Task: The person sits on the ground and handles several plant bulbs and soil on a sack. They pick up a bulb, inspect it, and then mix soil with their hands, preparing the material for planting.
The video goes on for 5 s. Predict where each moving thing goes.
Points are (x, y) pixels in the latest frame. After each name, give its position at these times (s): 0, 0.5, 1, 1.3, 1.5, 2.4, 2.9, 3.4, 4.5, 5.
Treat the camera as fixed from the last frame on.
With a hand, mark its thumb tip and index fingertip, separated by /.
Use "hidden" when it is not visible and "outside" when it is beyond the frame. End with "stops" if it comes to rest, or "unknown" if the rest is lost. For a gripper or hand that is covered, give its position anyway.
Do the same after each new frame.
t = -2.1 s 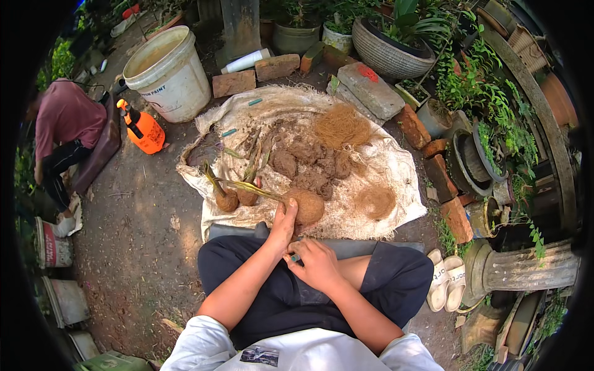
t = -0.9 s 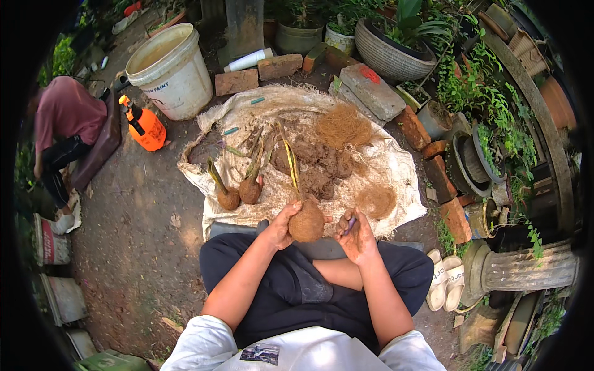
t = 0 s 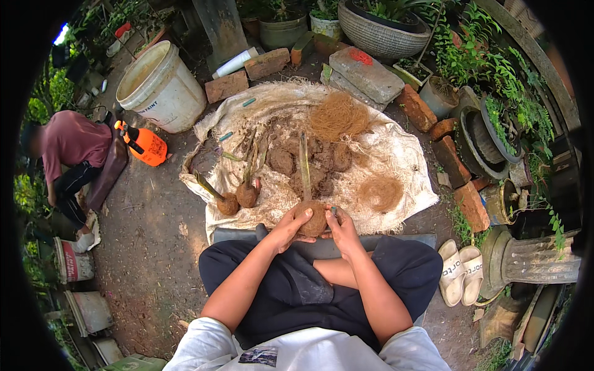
large sprouted coconut bulb: (311, 218) (311, 219) (315, 219) (308, 216) (316, 216) (306, 211) (304, 217) (284, 207) (286, 226) (265, 284)
small purple cutter: (335, 213) (342, 207) (353, 201) (324, 220) (340, 206) (328, 214) (328, 220) hidden (396, 230) (385, 231)
left hand: (311, 209)/(314, 206) (314, 212)/(313, 205) (323, 229)/(316, 208) (295, 202)/(304, 204) (299, 202)/(308, 205) (309, 206)/(302, 198) (307, 204)/(303, 200) (271, 191)/(284, 188) (268, 210)/(293, 202) (226, 267)/(282, 214)
right hand: (327, 211)/(322, 208) (334, 204)/(333, 211) (349, 197)/(345, 207) (314, 221)/(316, 222) (332, 204)/(330, 207) (319, 213)/(318, 216) (329, 209)/(324, 219) (333, 222)/(334, 228) (381, 240)/(388, 231) (337, 222)/(344, 203)

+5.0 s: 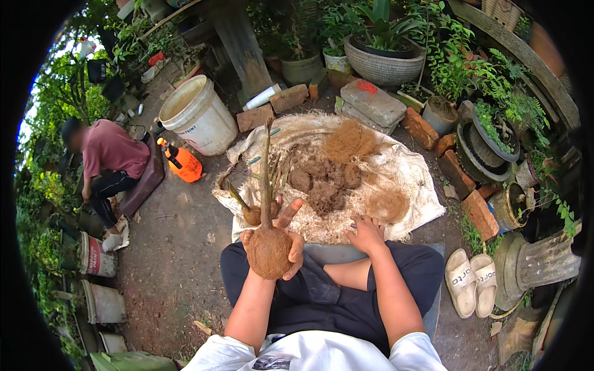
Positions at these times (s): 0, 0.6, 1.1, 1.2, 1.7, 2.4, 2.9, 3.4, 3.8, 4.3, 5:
large sprouted coconut bulb: (270, 250) (342, 233) (362, 231) (363, 231) (361, 223) (357, 230) (351, 231) (306, 236) (315, 238) (321, 243) (325, 233)
small purple cutter: (374, 229) (359, 229) stops
left hand: (242, 234)/(287, 196) (329, 226)/(321, 201) (343, 237)/(339, 221) (346, 239)/(342, 224) (344, 243)/(339, 227) (343, 236)/(338, 228) (348, 251)/(328, 218) (264, 214)/(286, 201) (277, 213)/(299, 199) (294, 227)/(306, 197) (317, 240)/(303, 218)
right hand: (347, 232)/(355, 216) (353, 232)/(343, 212) (390, 220)/(354, 210) (392, 219)/(356, 209) (391, 221)/(361, 206) (379, 227)/(354, 209) (366, 255)/(360, 215) (332, 256)/(336, 230) (332, 250)/(336, 235) (322, 262)/(327, 228) (324, 254)/(337, 228)

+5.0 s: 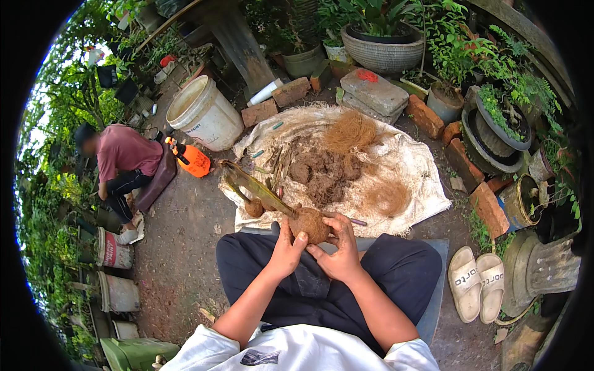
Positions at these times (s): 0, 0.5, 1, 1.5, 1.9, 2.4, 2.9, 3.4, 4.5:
large sprouted coconut bulb: (309, 225) (296, 234) (231, 211) (179, 196) (187, 207) (234, 184) (253, 186) (252, 178) (252, 178)
left hand: (302, 232)/(293, 210) (283, 228)/(284, 213) (208, 203)/(233, 193) (160, 198)/(184, 184) (179, 205)/(183, 203) (245, 186)/(235, 181) (264, 197)/(254, 184) (228, 179)/(227, 175) (261, 151)/(258, 146)
right hand: (310, 247)/(323, 221) (341, 218)/(338, 219) (365, 204)/(366, 207) (357, 209)/(357, 204) (358, 208)/(357, 206) (357, 214)/(356, 212) (353, 222)/(352, 219) (345, 222)/(347, 221) (326, 231)/(329, 228)

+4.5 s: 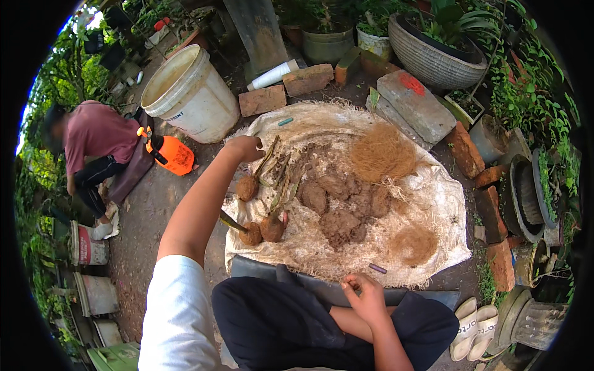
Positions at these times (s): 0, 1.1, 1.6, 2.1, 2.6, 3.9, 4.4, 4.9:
large sprouted coconut bulb: (247, 187) (249, 204) stops
small green sprout: (281, 170) (281, 170) (281, 170) (276, 151) (270, 127) (276, 176) (271, 173) (271, 171)
left hand: (262, 156)/(257, 147) (249, 217)/(248, 195) (229, 153)/(234, 147) (283, 177)/(287, 168) (277, 140)/(272, 135) (268, 182)/(291, 182) (271, 181)/(288, 179) (272, 180)/(288, 178)
right hand: (344, 285)/(348, 280) (343, 286)/(346, 279) (340, 287)/(342, 281) (338, 289)/(341, 280) (335, 288)/(339, 281) (347, 197)/(353, 169) (364, 205)/(358, 179) (354, 222)/(349, 191)

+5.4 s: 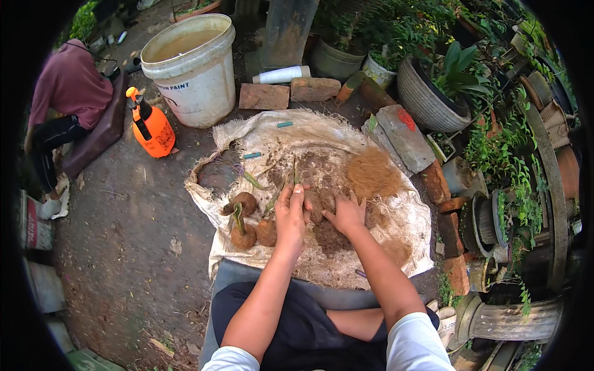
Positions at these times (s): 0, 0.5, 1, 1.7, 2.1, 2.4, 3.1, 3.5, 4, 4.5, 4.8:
small green sprout: (295, 173) (291, 172) (342, 206) (305, 185) (301, 182) (304, 183) stops
clumps of brown soil: (329, 218) (326, 219) (318, 205) (336, 221) (329, 224) (334, 222) (342, 220) stops
left hand: (298, 184)/(308, 185) (293, 183)/(303, 184) (348, 210)/(348, 210) (312, 190)/(315, 191) (310, 189)/(312, 190) (311, 188)/(315, 190) (314, 190)/(317, 193) stops
right hand: (325, 211)/(337, 193) (328, 209)/(337, 192) (335, 212)/(339, 185) (333, 204)/(339, 192) (328, 229)/(332, 201) (348, 231)/(353, 209) (339, 253)/(360, 236) (341, 250)/(356, 234) (352, 249)/(362, 232) (346, 247)/(359, 235) (350, 250)/(361, 239)

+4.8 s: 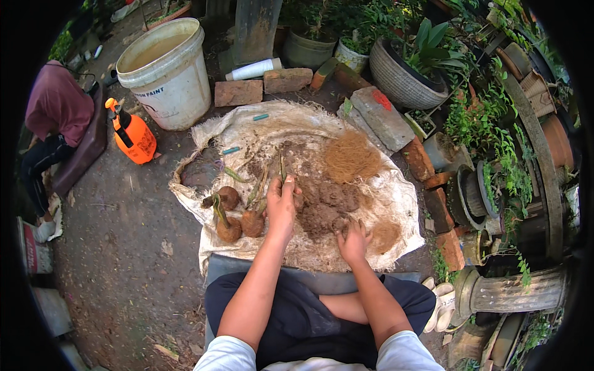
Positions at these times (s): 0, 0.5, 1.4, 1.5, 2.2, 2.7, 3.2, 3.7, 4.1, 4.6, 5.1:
small green sprout: (283, 169) (286, 171) (289, 176) (290, 178) (322, 208) (322, 207) (326, 205) (348, 233) (339, 230) (332, 229) (322, 216)
left hand: (290, 175)/(294, 181) (293, 177)/(295, 179) (298, 181)/(292, 179) (300, 182)/(296, 181) (333, 216)/(324, 210) (331, 212)/(324, 208) (334, 213)/(328, 208) (353, 253)/(349, 238) (344, 243)/(336, 235) (341, 244)/(335, 237) (329, 226)/(328, 228)
right hand: (337, 234)/(347, 222) (331, 234)/(342, 220) (345, 243)/(344, 226) (347, 244)/(349, 228) (337, 249)/(344, 233) (323, 252)/(331, 239) (332, 260)/(337, 252) (359, 240)/(345, 246) (346, 243)/(336, 251) (341, 240)/(332, 248) (336, 240)/(331, 243)

